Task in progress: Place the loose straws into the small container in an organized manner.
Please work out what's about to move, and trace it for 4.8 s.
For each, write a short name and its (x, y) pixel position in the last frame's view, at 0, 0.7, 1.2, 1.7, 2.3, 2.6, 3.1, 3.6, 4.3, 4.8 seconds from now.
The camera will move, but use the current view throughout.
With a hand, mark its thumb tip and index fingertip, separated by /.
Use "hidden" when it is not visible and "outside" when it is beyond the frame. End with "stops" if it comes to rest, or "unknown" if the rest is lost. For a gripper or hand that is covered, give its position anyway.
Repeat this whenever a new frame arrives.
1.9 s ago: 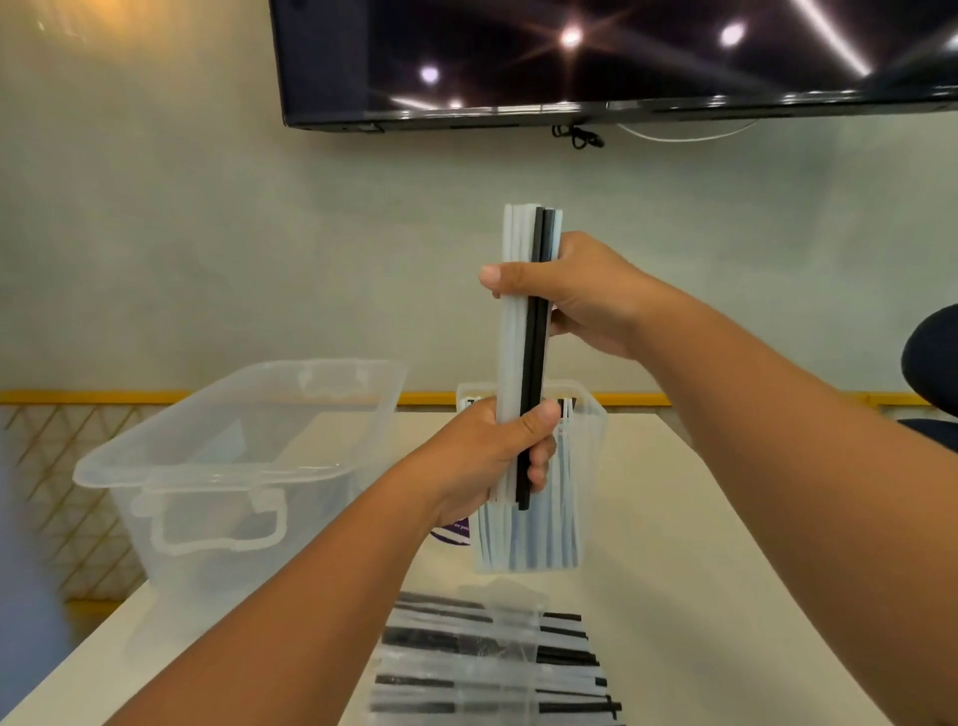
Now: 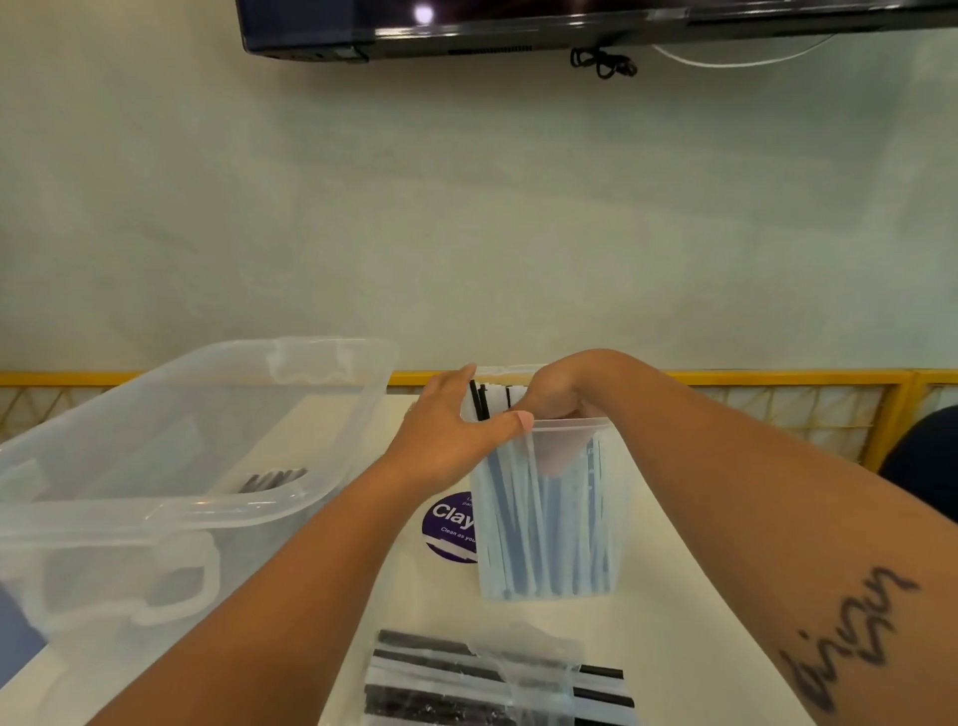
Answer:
bundle of mostly white straws: hidden hidden hidden hidden hidden hidden outside outside (615, 682) (465, 695)
left hand: (526, 408)/(477, 353) (530, 390)/(513, 381) (519, 401)/(508, 379) (561, 392)/(550, 341) outside outside outside outside (661, 576)/(718, 605) (498, 615)/(517, 637)
right hand: (505, 425)/(530, 428) (528, 410)/(545, 409) (525, 415)/(558, 413) (554, 391)/(549, 346) outside/(619, 668) outside outside outside (681, 711)/(644, 668) (652, 707)/(611, 662)

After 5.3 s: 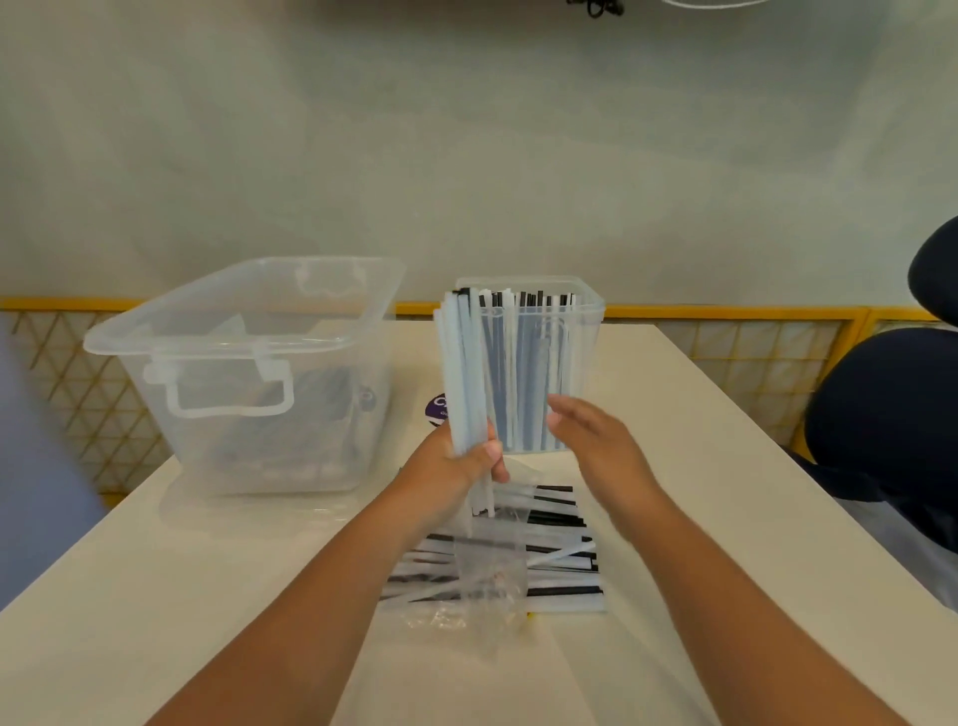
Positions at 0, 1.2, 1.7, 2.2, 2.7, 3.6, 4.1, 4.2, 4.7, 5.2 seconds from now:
bundle of mostly white straws: (470, 401) (548, 153) (534, 282) (513, 371) hidden hidden hidden hidden hidden hidden
left hand: (499, 435)/(503, 444) (572, 242)/(554, 228) (512, 283)/(475, 264) (511, 293)/(483, 310) (511, 295)/(493, 278) (511, 299)/(488, 294) (505, 292)/(503, 257) (514, 313)/(508, 264) (540, 558)/(531, 500) (526, 608)/(535, 542)
right hand: (542, 410)/(540, 386) (513, 94)/(527, 90) (515, 234)/(525, 234) (517, 340)/(507, 331) (520, 329)/(541, 323) (516, 286)/(502, 288) (528, 264)/(516, 252) (529, 286)/(517, 268) (549, 531)/(542, 482) (563, 597)/(544, 554)

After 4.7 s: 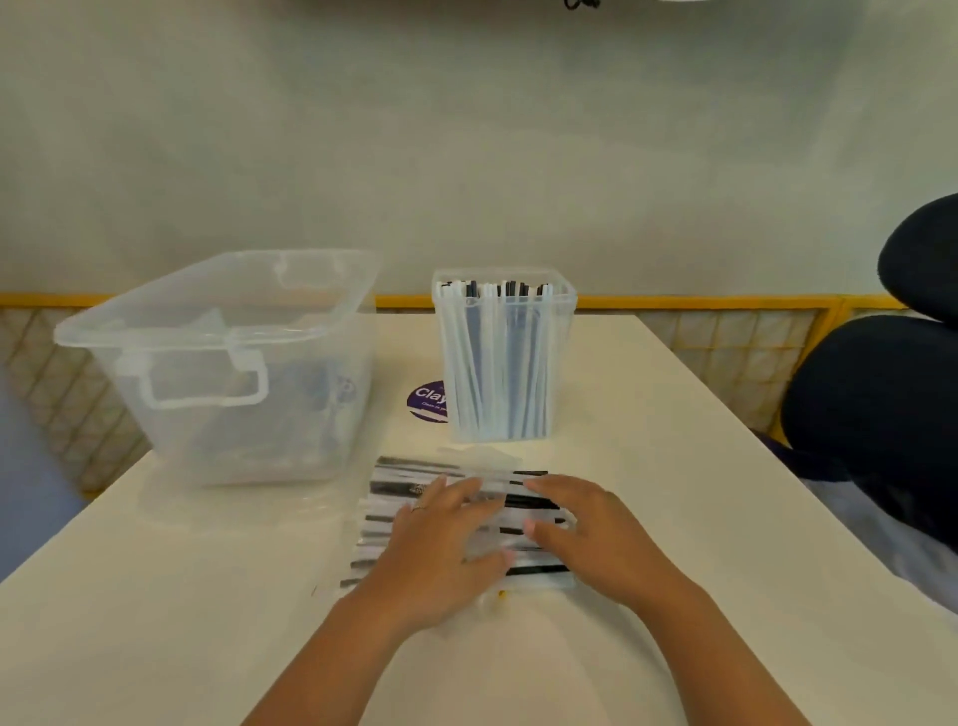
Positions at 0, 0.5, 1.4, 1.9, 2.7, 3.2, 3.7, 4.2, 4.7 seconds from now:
bundle of black and white straws: hidden (452, 577) (480, 547) (542, 448) (449, 445) (445, 405) (471, 361) (503, 232) (529, 219)
left hand: (512, 541)/(506, 486) (500, 589)/(510, 527) (530, 540)/(527, 522) (581, 424)/(593, 427) (468, 423)/(479, 415) (472, 416)/(474, 391) (508, 375)/(517, 365) (531, 297)/(533, 296) (490, 274)/(482, 247)
right hand: (521, 515)/(515, 468) (536, 578)/(518, 538) (621, 486)/(558, 473) (612, 470)/(566, 465) (594, 443)/(559, 442) (531, 373)/(522, 364) (411, 258)/(422, 299) (456, 159)/(467, 172) (502, 155)/(518, 169)

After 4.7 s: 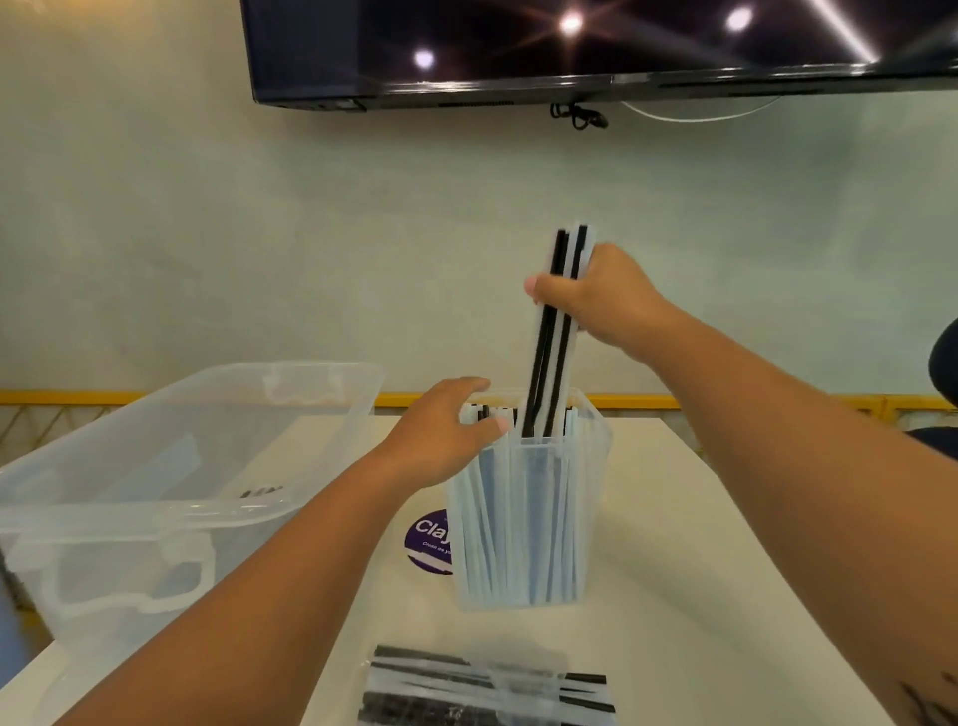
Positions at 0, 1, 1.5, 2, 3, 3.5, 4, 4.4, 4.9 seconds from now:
bundle of black and white straws: (552, 347) (508, 496) hidden hidden hidden hidden hidden hidden hidden
clear plastic straw bag: (467, 690) (467, 690) (467, 690) (467, 690) (467, 690) (431, 715) (431, 703) stops
left hand: (507, 409)/(496, 373) (518, 440)/(449, 464) (517, 446)/(486, 440) (513, 458)/(486, 433) outside/(593, 687) outside outside outside outside
right hand: (521, 280)/(538, 292) (509, 442)/(537, 434) (525, 411)/(502, 388) (521, 410)/(492, 403) (588, 687)/(569, 652) outside outside (671, 680)/(623, 633) (668, 671)/(618, 631)

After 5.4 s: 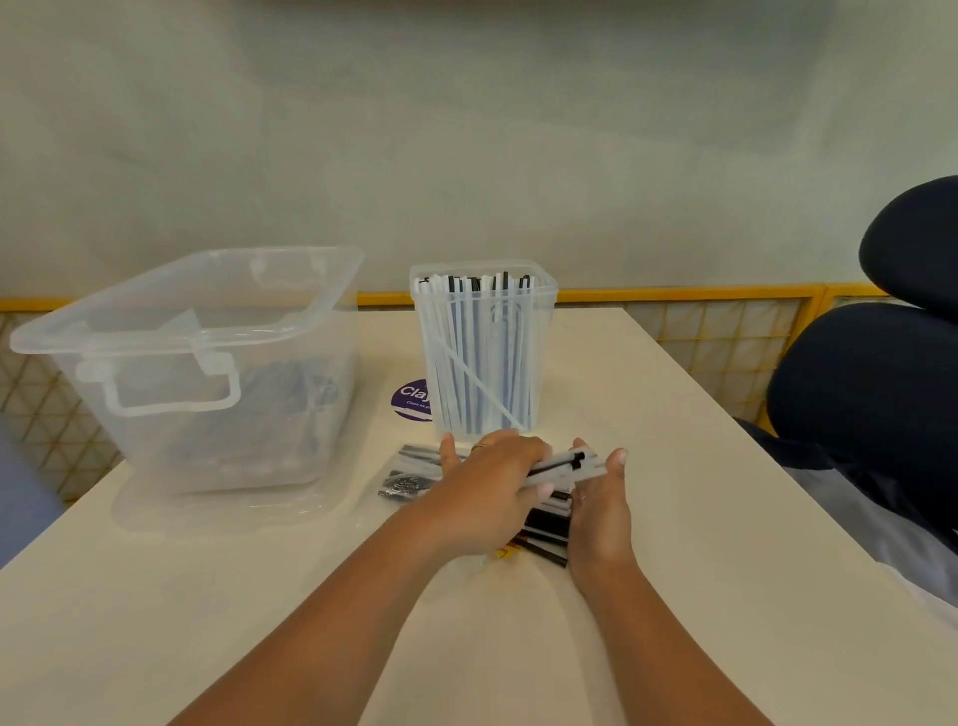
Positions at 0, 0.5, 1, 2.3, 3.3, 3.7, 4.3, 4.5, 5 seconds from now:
bundle of black and white straws: (509, 477) (443, 335) (428, 453) (459, 296) (526, 326) (522, 341) hidden hidden hidden
left hand: (547, 470)/(548, 468) (459, 292)/(469, 282) (446, 425)/(456, 432) (509, 342)/(472, 367) (456, 282)/(445, 317) (476, 279)/(430, 346) (484, 257)/(458, 313) (481, 255)/(463, 303) (473, 278)/(466, 293)
right hand: (616, 449)/(568, 436) (588, 443)/(555, 430) (556, 417)/(519, 421) (411, 236)/(429, 242) (503, 272)/(516, 275) (502, 296)/(519, 294) (488, 267)/(481, 245) (483, 288)/(480, 291) (498, 275)/(493, 275)

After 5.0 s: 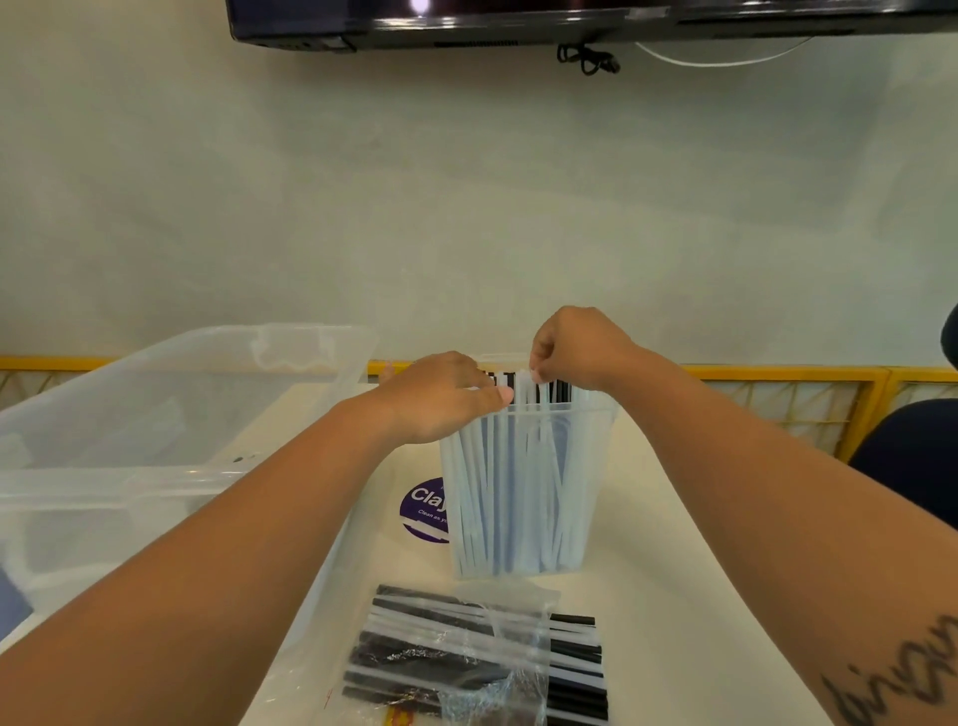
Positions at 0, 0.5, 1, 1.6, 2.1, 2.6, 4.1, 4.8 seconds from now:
bundle of mostly black straws: hidden hidden (485, 724) outside outside outside (625, 612) (467, 677)
clear plastic straw bag: (452, 662) (452, 662) (452, 662) (438, 699) outside outside stops
left hand: (510, 382)/(498, 394) (491, 382)/(484, 367) (499, 541)/(478, 460) outside/(463, 655) outside/(464, 654) outside/(577, 655) (623, 478)/(659, 507) (501, 599)/(508, 608)
right hand: (538, 373)/(531, 373) (562, 361)/(544, 350) (587, 502)/(578, 451) outside/(540, 656) outside/(538, 673) outside/(537, 696) (720, 658)/(639, 605) (524, 702)/(557, 594)

